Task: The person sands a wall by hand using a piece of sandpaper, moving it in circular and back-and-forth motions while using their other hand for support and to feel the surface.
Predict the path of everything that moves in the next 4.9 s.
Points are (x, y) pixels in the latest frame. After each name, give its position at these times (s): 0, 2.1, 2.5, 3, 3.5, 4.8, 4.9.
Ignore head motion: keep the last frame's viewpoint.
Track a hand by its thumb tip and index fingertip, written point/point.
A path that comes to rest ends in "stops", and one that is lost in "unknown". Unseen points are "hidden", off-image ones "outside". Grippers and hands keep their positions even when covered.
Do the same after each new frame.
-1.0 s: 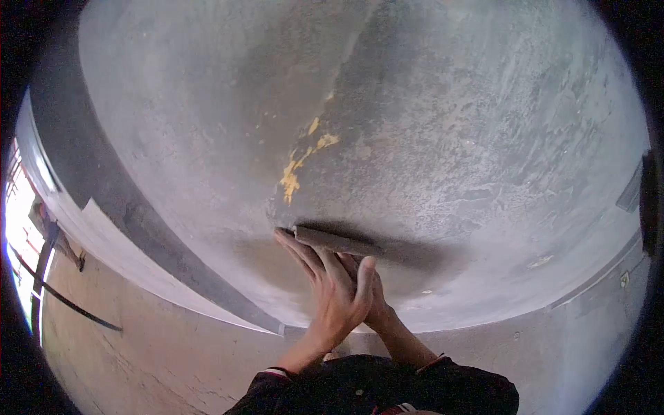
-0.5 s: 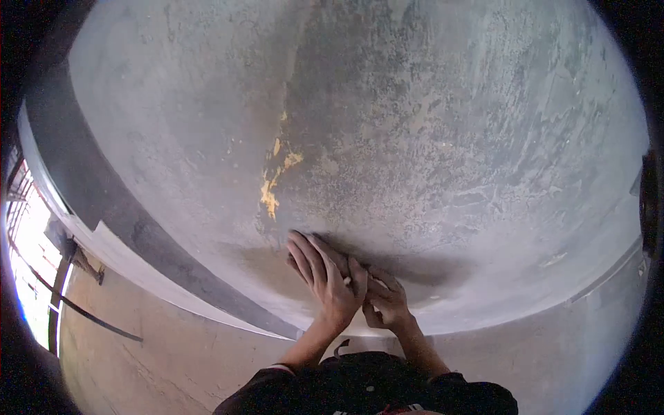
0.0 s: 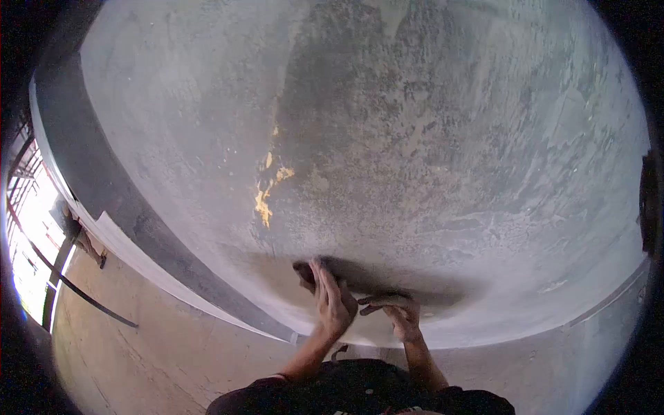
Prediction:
folded brown sandpaper: (309, 274) (234, 167) (267, 165) (266, 149) (398, 239) (314, 125) (377, 198)
left hand: (339, 278)/(314, 259) (287, 174)/(259, 149) (319, 199)/(292, 153) (318, 162)/(304, 106) (381, 236)/(402, 198) (379, 195)/(379, 152) (381, 230)/(382, 197)
right hand: (385, 304)/(373, 299) (452, 308)/(447, 293) (444, 306)/(438, 288) (443, 300)/(435, 288) (473, 270)/(472, 248) (489, 290)/(478, 277) (489, 289)/(477, 276)

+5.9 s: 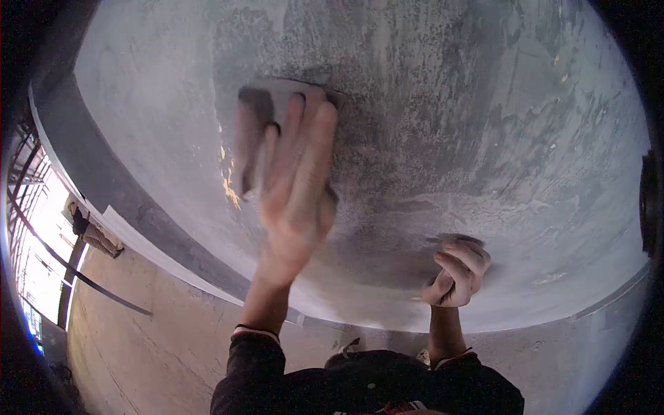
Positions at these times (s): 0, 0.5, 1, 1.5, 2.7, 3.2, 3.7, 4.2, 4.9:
folded brown sandpaper: (265, 127) (319, 196) (371, 223) (244, 170) (305, 207) stops
left hand: (328, 182)/(330, 134) (337, 182)/(303, 144) (367, 218)/(359, 184) (317, 196)/(294, 156) (339, 226)/(331, 192) (344, 225)/(330, 193) (348, 223)/(331, 193) (351, 221)/(322, 190) (348, 221)/(325, 192)
right hand: (448, 274)/(438, 256) (472, 268)/(465, 248) (473, 271)/(463, 251) (471, 259)/(462, 247) unknown

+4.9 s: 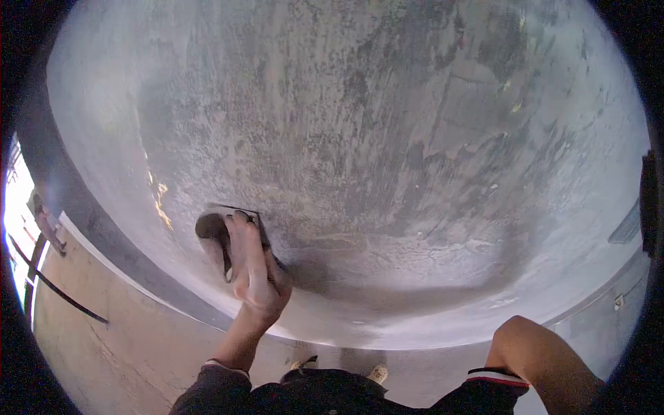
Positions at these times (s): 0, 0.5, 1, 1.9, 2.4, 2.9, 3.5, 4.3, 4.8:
folded brown sandpaper: (221, 239) (213, 237) (213, 235) (215, 236) (217, 235) (158, 199) (287, 245) (315, 173) (383, 266)
left hand: (262, 250)/(239, 221) (252, 247)/(232, 220) (250, 248)/(234, 221) (248, 248)/(237, 221) (250, 243)/(240, 218) (222, 214)/(219, 172) (306, 263)/(327, 230) (354, 242)/(390, 212) (368, 268)/(404, 247)

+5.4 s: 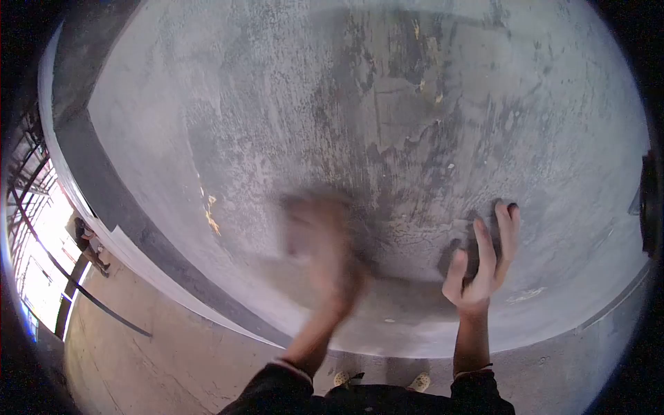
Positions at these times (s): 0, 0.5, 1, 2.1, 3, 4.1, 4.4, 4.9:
folded brown sandpaper: (308, 223) (340, 234) (193, 213) (274, 254) (206, 201) (191, 199) (251, 215) (218, 183)
left hand: (329, 223)/(296, 194) (340, 250)/(340, 222) (246, 218)/(218, 199) (256, 253)/(246, 229) (225, 214)/(211, 192) (219, 215)/(212, 193) (263, 241)/(256, 214) (266, 235)/(262, 208)
right hand: (466, 254)/(482, 220) (460, 245)/(476, 210) (437, 246)/(462, 210) (305, 249)/(291, 220) (305, 252)/(319, 225) (314, 253)/(322, 226) (307, 253)/(320, 228) (309, 257)/(317, 234)

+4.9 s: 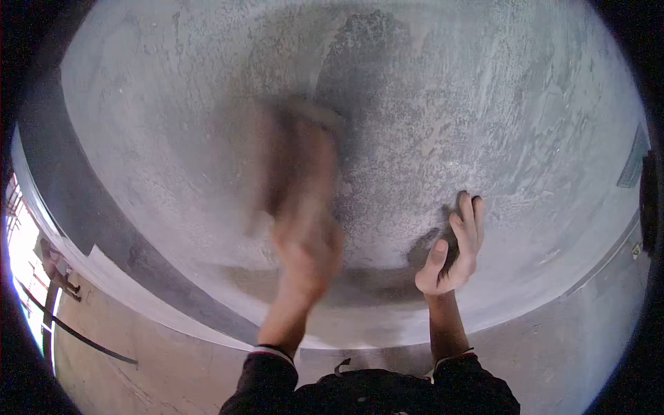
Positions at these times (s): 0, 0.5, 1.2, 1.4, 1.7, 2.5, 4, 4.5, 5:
folded brown sandpaper: (285, 161) (358, 242) (295, 161) (324, 209) (346, 239) (361, 239) (393, 134) (378, 196) (338, 230)
left hand: (369, 226)/(367, 191) (357, 255)/(366, 219) (355, 230)/(367, 195) (351, 241)/(367, 210) (349, 263)/(368, 235) (377, 291)/(385, 272) (366, 290)/(335, 270) stops
right hand: (445, 241)/(455, 213) (437, 246)/(445, 221) (424, 253)/(433, 232) (430, 256)/(436, 237) (426, 259)/(435, 240) (349, 279)/(337, 257) (356, 182)/(426, 71) (357, 231)/(393, 155) (331, 270)/(339, 203)

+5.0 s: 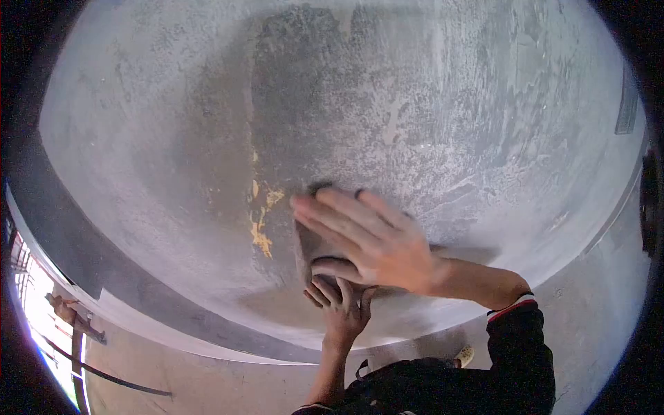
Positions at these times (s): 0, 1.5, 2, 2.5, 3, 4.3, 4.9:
folded brown sandpaper: (320, 239) (480, 104) (528, 123) (527, 131) (527, 136) (568, 151) (473, 166)
left hand: (372, 292)/(337, 274) (372, 293)/(344, 277) (372, 296)/(343, 278) (343, 282)/(295, 261) unknown
right hand: (322, 279)/(312, 212) (465, 114)/(470, 89) (518, 133)/(528, 114) (507, 136)/(546, 101) (518, 138)/(549, 120) (552, 159)/(582, 128) (469, 188)/(474, 133)

